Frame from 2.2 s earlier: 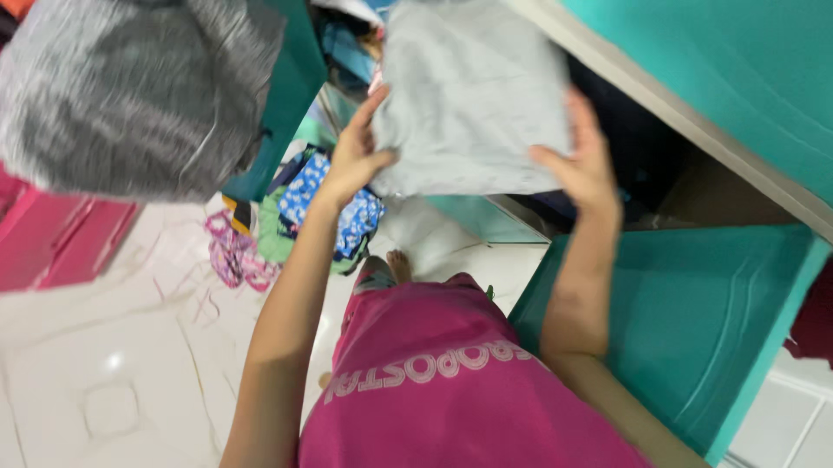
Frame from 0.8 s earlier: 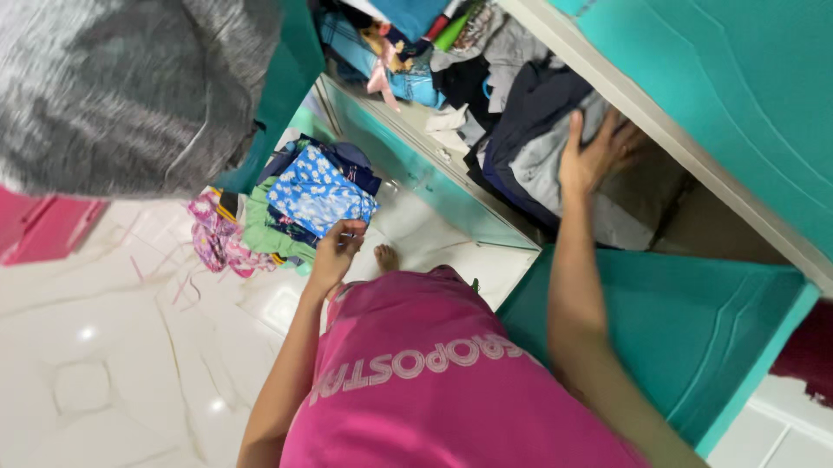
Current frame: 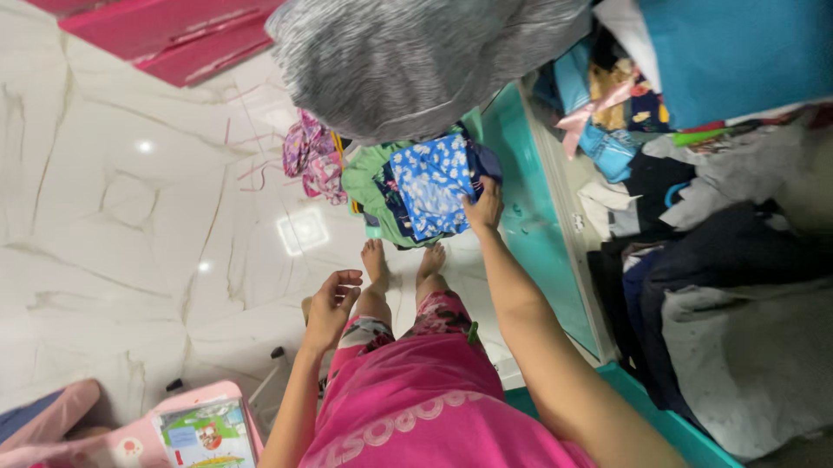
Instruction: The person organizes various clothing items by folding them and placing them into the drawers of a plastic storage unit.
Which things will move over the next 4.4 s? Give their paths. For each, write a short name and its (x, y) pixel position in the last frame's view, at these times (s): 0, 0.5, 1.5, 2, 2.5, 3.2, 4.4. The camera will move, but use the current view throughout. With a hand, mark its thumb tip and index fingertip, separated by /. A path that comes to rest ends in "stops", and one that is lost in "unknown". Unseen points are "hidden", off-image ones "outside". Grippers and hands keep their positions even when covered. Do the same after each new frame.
blue floral folded clothes: (432, 185) (429, 180) (322, 263) (192, 462) (209, 457) stops
green garment: (370, 189) (370, 189) (370, 189) (370, 189) (387, 182) (313, 266) (191, 435)
slate blue shorts: (487, 162) (487, 162) (487, 162) (487, 162) (487, 162) (487, 162) (391, 209)
left hand: (357, 294)/(359, 279) (356, 273)/(356, 260) (315, 317)/(303, 303) outside (293, 324)/(271, 307) (346, 284)/(341, 265) (343, 290)/(291, 277)
right hand: (463, 198)/(479, 180) (451, 187)/(468, 161) (397, 289)/(389, 277) (350, 328)/(344, 319) (433, 198)/(434, 185) (386, 306)/(366, 320) (411, 264)/(382, 249)

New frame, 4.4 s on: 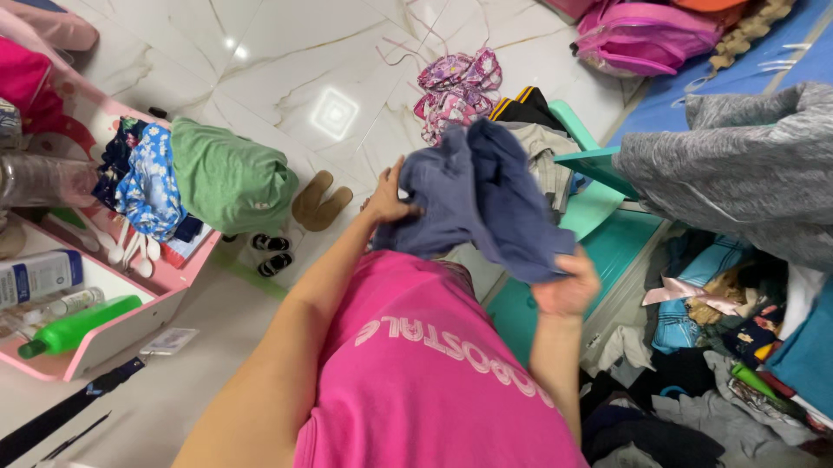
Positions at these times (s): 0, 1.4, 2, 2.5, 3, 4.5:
slate blue shorts: (475, 198) (411, 229) (438, 155) (326, 37) (383, 35) (401, 138)
left hand: (417, 208)/(394, 158) (331, 215)/(313, 177) (334, 69)/(321, 73) outside outside (57, 78)/(17, 46)
right hand: (565, 260)/(552, 229) (383, 252)/(392, 234) (484, 208)/(512, 214) (335, 149)/(351, 125) (560, 115)/(585, 113) (526, 259)/(559, 194)

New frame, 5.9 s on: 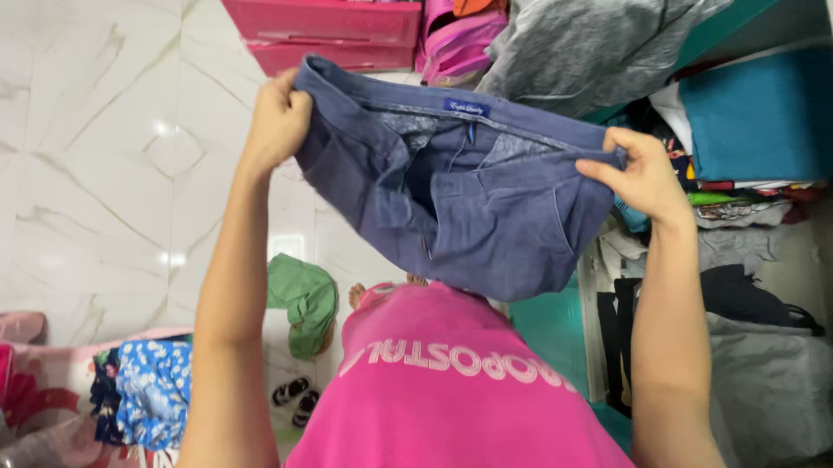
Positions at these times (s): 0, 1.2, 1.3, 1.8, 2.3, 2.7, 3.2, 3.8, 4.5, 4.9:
slate blue shorts: (449, 189) (398, 242) (403, 238) (421, 239) (423, 236) (412, 211) (416, 209) (407, 213) (407, 209) (413, 207)
left hand: (297, 85)/(312, 79) (390, 216)/(398, 176) (397, 217)/(398, 192) (433, 190)/(424, 177) (435, 200)/(431, 191) (441, 261)/(426, 216) (443, 248)/(425, 211) (444, 248)/(435, 243) (437, 243)/(427, 235) (442, 240)/(432, 228)
right hand: (575, 168)/(603, 165) (445, 225)/(442, 192) (450, 228)/(449, 204) (465, 205)/(464, 198) (475, 176)/(478, 168) (440, 243)/(448, 240) (436, 242)/(445, 241) (440, 215)/(446, 217) (443, 220)/(446, 223) (454, 207)/(459, 208)

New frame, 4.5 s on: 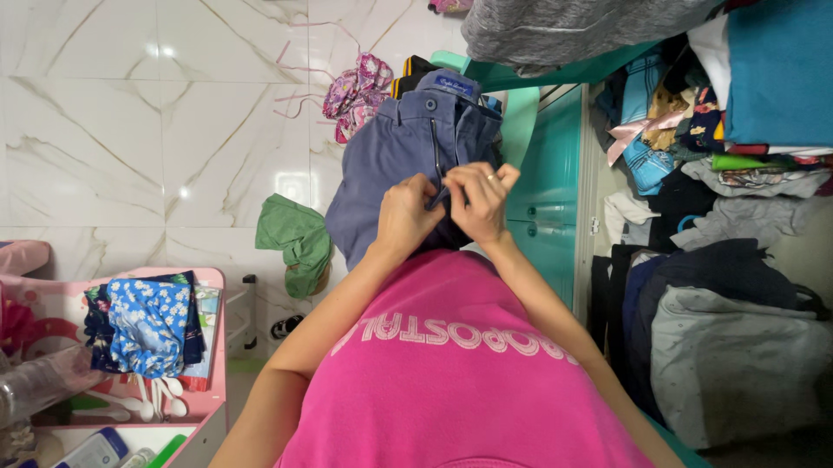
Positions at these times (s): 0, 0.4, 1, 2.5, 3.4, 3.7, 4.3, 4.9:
slate blue shorts: (406, 162) (412, 161) (429, 186) (403, 170) (428, 195) (442, 192) (423, 182) (436, 142)
left hand: (439, 202)/(428, 193) (444, 201)/(434, 187) (457, 126)/(455, 90) (446, 204)/(444, 194) (380, 120)/(380, 129) (364, 123)/(356, 111) (274, 136)/(266, 104) (253, 62)/(222, 39)
right hand: (447, 179)/(449, 183) (460, 164)/(466, 166) (454, 179)/(453, 179) (460, 120)/(462, 119) (530, 144)/(518, 142) (591, 163)/(585, 152) (555, 202)/(566, 173) (605, 207)/(621, 184)

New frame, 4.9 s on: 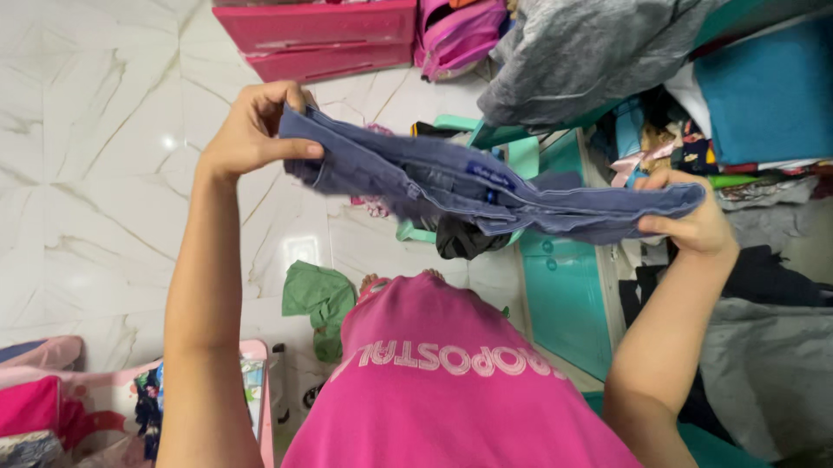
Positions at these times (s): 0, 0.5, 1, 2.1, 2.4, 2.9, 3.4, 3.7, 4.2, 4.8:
slate blue shorts: (475, 192) (439, 145) (493, 187) (425, 249) (398, 256) (393, 268) (458, 248) (609, 292) (744, 349) (665, 350)
left hand: (321, 151)/(294, 137) (477, 200)/(478, 162) (450, 196)/(425, 116) (371, 307)/(372, 298) (364, 271)/(354, 285) (365, 281)/(349, 297) (419, 266)/(417, 283) (576, 277)/(571, 269) (760, 328)/(817, 297) (673, 326)/(725, 324)
right hand: (627, 226)/(636, 204) (483, 199)/(495, 155) (572, 160)/(588, 122) (488, 244)/(484, 229) (448, 255)/(444, 255) (440, 270)/(434, 276) (519, 274)/(511, 262) (700, 365)/(694, 355) (823, 426)/outside (784, 345)/(793, 348)

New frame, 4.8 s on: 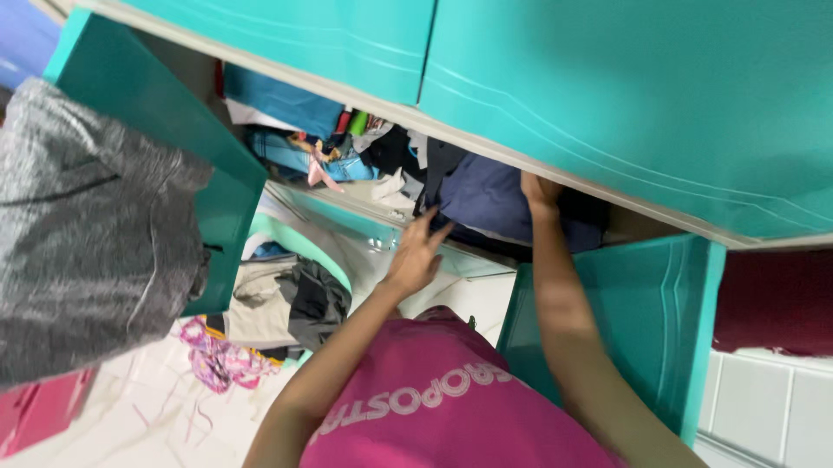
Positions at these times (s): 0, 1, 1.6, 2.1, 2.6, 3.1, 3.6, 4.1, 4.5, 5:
slate blue shorts: (501, 202) (535, 190) stops
dark gray garment: (316, 306) (310, 296) (229, 380) (226, 417) (180, 344) (133, 270) stops
beige folded shorts: (260, 302) (260, 302) (260, 302) (260, 302) (260, 302) (260, 302) (266, 285) (261, 293) (314, 333) (547, 190)
left hand: (435, 259)/(449, 222) (279, 449)/(265, 432) (252, 415)/(246, 419) (209, 465)/(207, 425) unknown
right hand: (518, 143)/(528, 132) (331, 308)/(329, 293) (283, 363)/(259, 376) (267, 394)/(240, 353) unknown

